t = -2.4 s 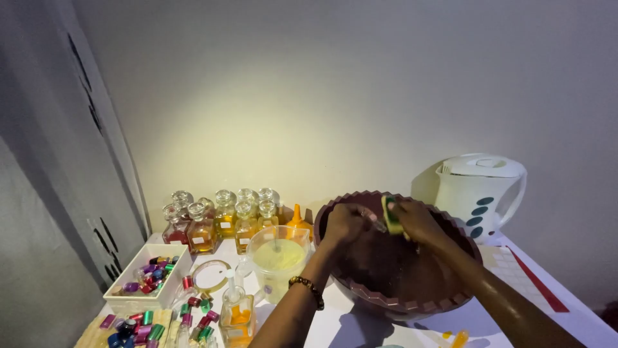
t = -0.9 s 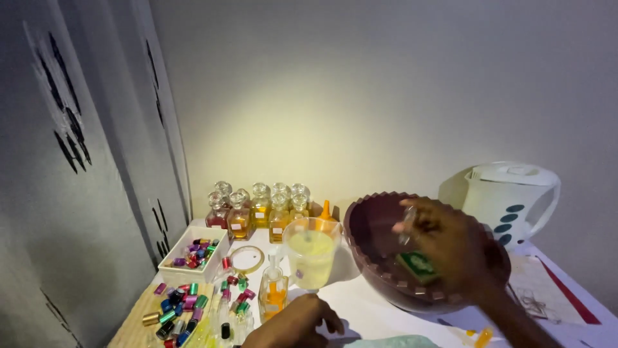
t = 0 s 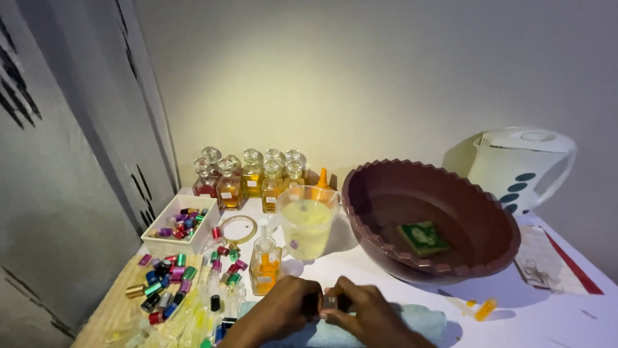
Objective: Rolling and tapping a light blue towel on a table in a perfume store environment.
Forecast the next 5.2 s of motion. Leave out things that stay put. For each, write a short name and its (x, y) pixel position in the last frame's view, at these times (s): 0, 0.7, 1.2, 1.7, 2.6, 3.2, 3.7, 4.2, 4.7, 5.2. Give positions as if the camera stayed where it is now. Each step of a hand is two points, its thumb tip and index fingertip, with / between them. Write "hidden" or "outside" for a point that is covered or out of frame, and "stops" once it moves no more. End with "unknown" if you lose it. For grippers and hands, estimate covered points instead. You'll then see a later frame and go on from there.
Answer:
small clear glass vial: (329, 304) (328, 305) (336, 298) (337, 298) (320, 309) (325, 305) (326, 313) (340, 288) (332, 301) (332, 303)
light blue towel: (348, 332) (341, 331) (341, 330) (341, 332) (337, 335) outside outside outside outside outside
left hand: (307, 315)/(315, 312) (301, 315)/(305, 312) (313, 341)/(329, 318) (320, 343)/(320, 309) (311, 323)/(321, 315) (305, 319)/(313, 318) (324, 337)/(316, 317) (322, 338)/(325, 307) (320, 331)/(321, 304) (325, 330)/(319, 309)
right hand: (321, 317)/(336, 301) (322, 325)/(332, 311) (332, 303)/(338, 299) (337, 303)/(341, 293) (323, 311)/(323, 305) (325, 312)/(335, 301) (327, 322)/(336, 311) (336, 295)/(344, 279) (328, 310)/(339, 297) (330, 311)/(339, 302)

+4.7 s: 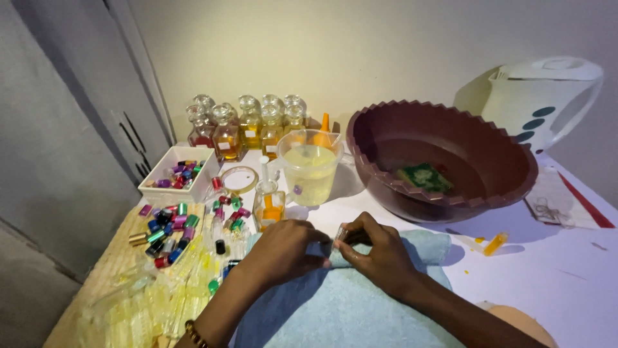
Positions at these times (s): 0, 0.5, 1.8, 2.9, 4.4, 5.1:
small clear glass vial: (339, 238) (339, 240) (349, 221) (340, 237) (332, 241) (333, 238)
left hand: (328, 267)/(328, 243) (333, 265)/(326, 248) (322, 251)/(316, 253) (332, 264)/(319, 252) (324, 272)/(318, 255) (328, 271)/(320, 252)
right hand: (335, 247)/(346, 234) (338, 247)/(346, 239) (347, 229)/(352, 209) (338, 249)/(339, 236) (331, 246)/(338, 239) (329, 245)/(338, 236)

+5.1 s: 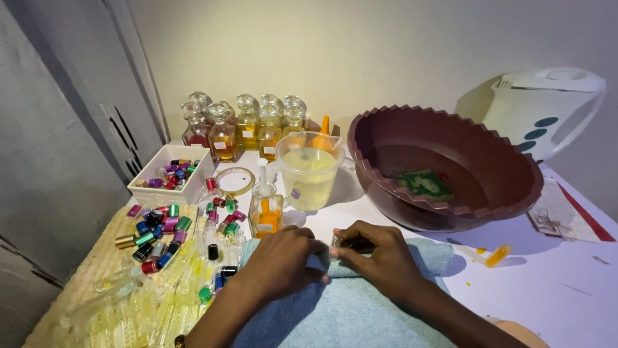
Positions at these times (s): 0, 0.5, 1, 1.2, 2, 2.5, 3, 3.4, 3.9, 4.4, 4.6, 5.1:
small clear glass vial: (335, 246) (348, 227) (339, 242) (340, 243) (340, 241) (332, 256) (336, 247) (337, 246) (342, 245) (350, 248) stops
right hand: (331, 254)/(340, 244) (342, 238)/(352, 222) (334, 250)/(344, 244) (336, 244)/(343, 243) (337, 248)/(341, 236) (328, 263)/(336, 251) (333, 251)/(334, 251) (335, 249)/(344, 247) (335, 248)/(346, 240) (342, 246)/(354, 249) (341, 246)/(347, 243) (345, 244)/(355, 244)

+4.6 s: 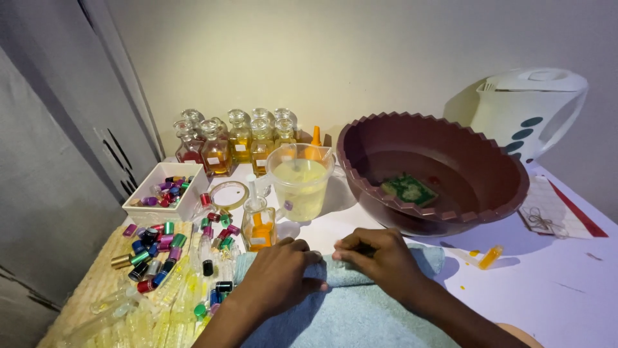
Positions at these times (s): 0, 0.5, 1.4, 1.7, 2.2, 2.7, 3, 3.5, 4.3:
small clear glass vial: (342, 255) (343, 253) (355, 251) (356, 258) (357, 249) (360, 252) (364, 249) (334, 245) (332, 246)
light blue towel: (338, 302) (338, 302) (340, 305) (345, 307) (347, 301) (344, 299) (350, 300) (342, 296) (338, 296)
left hand: (327, 290)/(317, 267) (324, 291)/(320, 264) (332, 289)/(314, 271) (331, 301)/(320, 271) (317, 313)/(332, 295) (309, 275)/(323, 272) (306, 304)/(328, 271) (309, 276)/(315, 269) (296, 282)/(304, 275)
right hand: (333, 256)/(338, 253) (336, 254)/(346, 253) (345, 255)/(358, 247) (346, 263)/(359, 251) (351, 262)/(351, 241) (352, 253)/(358, 239) (357, 252)/(360, 237) (326, 251)/(338, 245) (328, 253)/(332, 240)

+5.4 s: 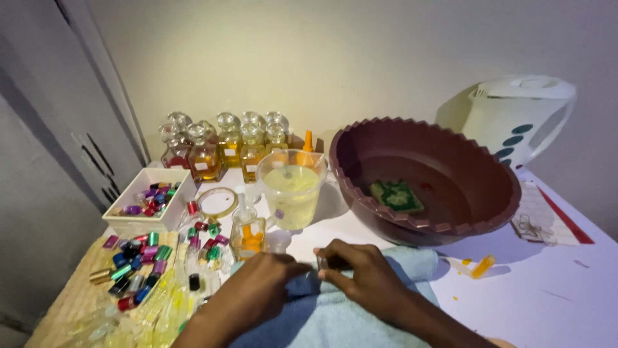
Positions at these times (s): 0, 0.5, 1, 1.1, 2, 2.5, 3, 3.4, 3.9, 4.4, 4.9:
small clear glass vial: (321, 265) (331, 255) (326, 249) (321, 263) (328, 244) (335, 245) (328, 249) (321, 256) (319, 260) (311, 269) (311, 266)
left hand: (278, 293)/(317, 274) (283, 292)/(291, 294) (302, 286)/(297, 289) (306, 289)/(299, 289) (303, 286)/(296, 291) (299, 286)/(299, 291) (293, 289)/(302, 290) (289, 284)/(295, 290) (298, 286)/(291, 291) (299, 286)/(296, 289) (290, 286)/(291, 291)
right hand: (317, 275)/(321, 263) (328, 264)/(335, 257) (329, 255)/(329, 256) (322, 273)/(331, 267) (332, 249)/(328, 222) (331, 250)/(342, 232) (326, 254)/(339, 243) (318, 260)/(326, 251) (317, 260)/(324, 261) (310, 275)/(319, 268) (313, 263)/(314, 263)

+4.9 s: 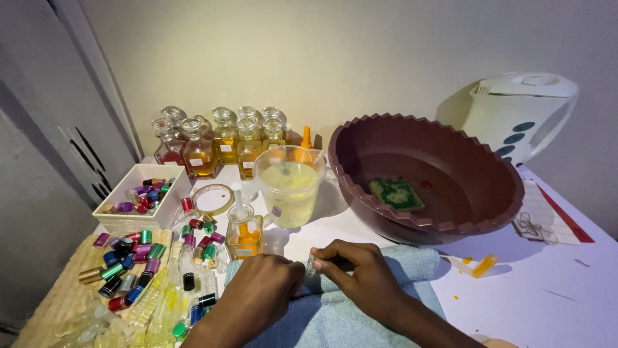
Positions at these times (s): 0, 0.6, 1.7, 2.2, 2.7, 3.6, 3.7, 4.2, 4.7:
small clear glass vial: (312, 267) (332, 247) (325, 250) (321, 257) (319, 260) (318, 259) (322, 259) (331, 244) (323, 260)
light blue towel: (330, 307) (331, 304) (329, 306) (330, 308) (330, 305) (329, 304) (330, 303) (329, 301) (329, 295)
right hand: (314, 264)/(316, 264) (331, 250)/(337, 236) (321, 258)/(332, 246) (320, 265)/(326, 262) (314, 258)/(323, 268) (314, 269)/(322, 260) (315, 267)/(329, 259) (327, 253)/(337, 249) (318, 266)/(327, 267)

